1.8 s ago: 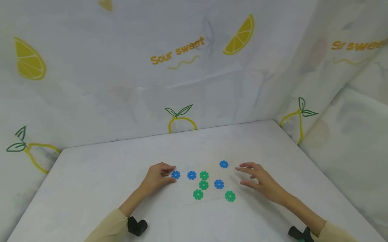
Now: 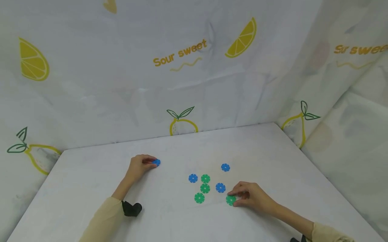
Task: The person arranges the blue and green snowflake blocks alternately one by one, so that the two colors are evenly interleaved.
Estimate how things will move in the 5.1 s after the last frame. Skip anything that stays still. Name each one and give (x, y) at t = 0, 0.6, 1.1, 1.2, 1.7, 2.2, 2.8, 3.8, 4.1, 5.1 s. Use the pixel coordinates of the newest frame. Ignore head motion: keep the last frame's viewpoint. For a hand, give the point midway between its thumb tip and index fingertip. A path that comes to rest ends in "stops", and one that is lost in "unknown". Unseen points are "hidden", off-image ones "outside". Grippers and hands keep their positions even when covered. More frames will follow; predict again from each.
green snowflake block: (231, 200) (231, 200) (231, 199) (230, 199) (233, 193) (226, 178) (209, 162) (189, 153) (180, 153) (165, 158)
right hand: (235, 201) (235, 201) (235, 200) (236, 200) (239, 194) (232, 179) (214, 163) (193, 154) (185, 153) (169, 158)

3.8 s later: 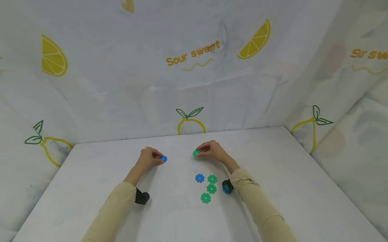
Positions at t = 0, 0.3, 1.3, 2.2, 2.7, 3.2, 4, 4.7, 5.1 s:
green snowflake block: (196, 153) (188, 153) (173, 157) stops
left hand: (166, 160) (166, 160) (166, 160) (166, 160) (167, 160) (171, 158) (175, 158) stops
right hand: (201, 154) (193, 153) (177, 157) (176, 158) (176, 158) (178, 151) (209, 149) (235, 166) (236, 169)

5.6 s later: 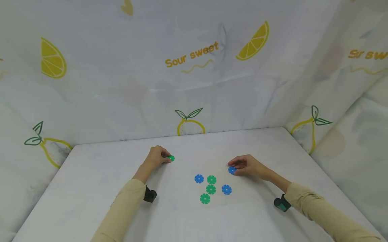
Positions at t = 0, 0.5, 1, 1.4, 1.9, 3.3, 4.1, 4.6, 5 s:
blue snowflake block: (232, 170) (232, 170) (233, 170) (233, 170) (231, 164) (193, 150) (181, 157) stops
right hand: (236, 169) (236, 170) (236, 171) (237, 171) (236, 164) (197, 150) (184, 156) stops

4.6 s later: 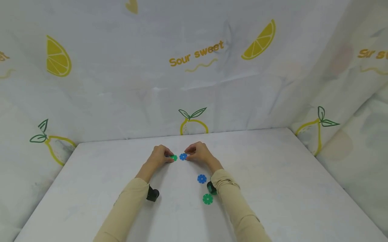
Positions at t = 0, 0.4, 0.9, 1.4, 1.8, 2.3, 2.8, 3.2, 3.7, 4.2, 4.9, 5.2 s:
green snowflake block: (208, 199) (208, 199) (208, 199) (208, 199) (208, 199) (208, 199) (208, 199) (208, 199) (209, 205) (211, 216) stops
left hand: (177, 159) (177, 159) (178, 159) (181, 156) (186, 157) stops
right hand: (190, 156) (188, 157) (187, 157) (188, 155) (199, 149) (221, 161) (218, 181) (206, 194) (204, 201) (215, 215) (214, 219) (215, 216)

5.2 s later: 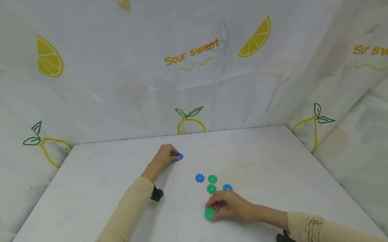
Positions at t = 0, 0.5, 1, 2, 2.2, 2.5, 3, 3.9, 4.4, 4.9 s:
green snowflake block: (210, 214) (212, 193) (209, 174) (191, 152) (188, 153) stops
left hand: (183, 157) (183, 157) (183, 157) (183, 157) (184, 157) (184, 157) (184, 157) (184, 157) (186, 155) (191, 155)
right hand: (213, 215) (217, 195) (213, 175) (195, 152) (193, 153) (191, 154) (195, 154) (194, 155) (195, 155) (204, 155)

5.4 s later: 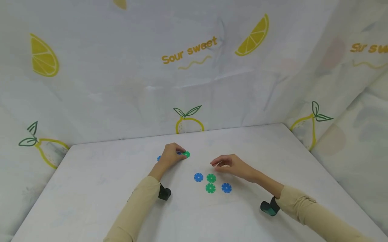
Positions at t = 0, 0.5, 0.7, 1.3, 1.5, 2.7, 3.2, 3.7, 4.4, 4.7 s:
blue snowflake block: (226, 188) (226, 188) (226, 188) (227, 188) (227, 189) (226, 183) (220, 172) (208, 159) (197, 152) (194, 153)
right hand: (218, 168) (231, 181) (233, 185) (232, 189) (232, 190) (229, 185) (224, 174) (213, 160) (201, 152) (199, 154)

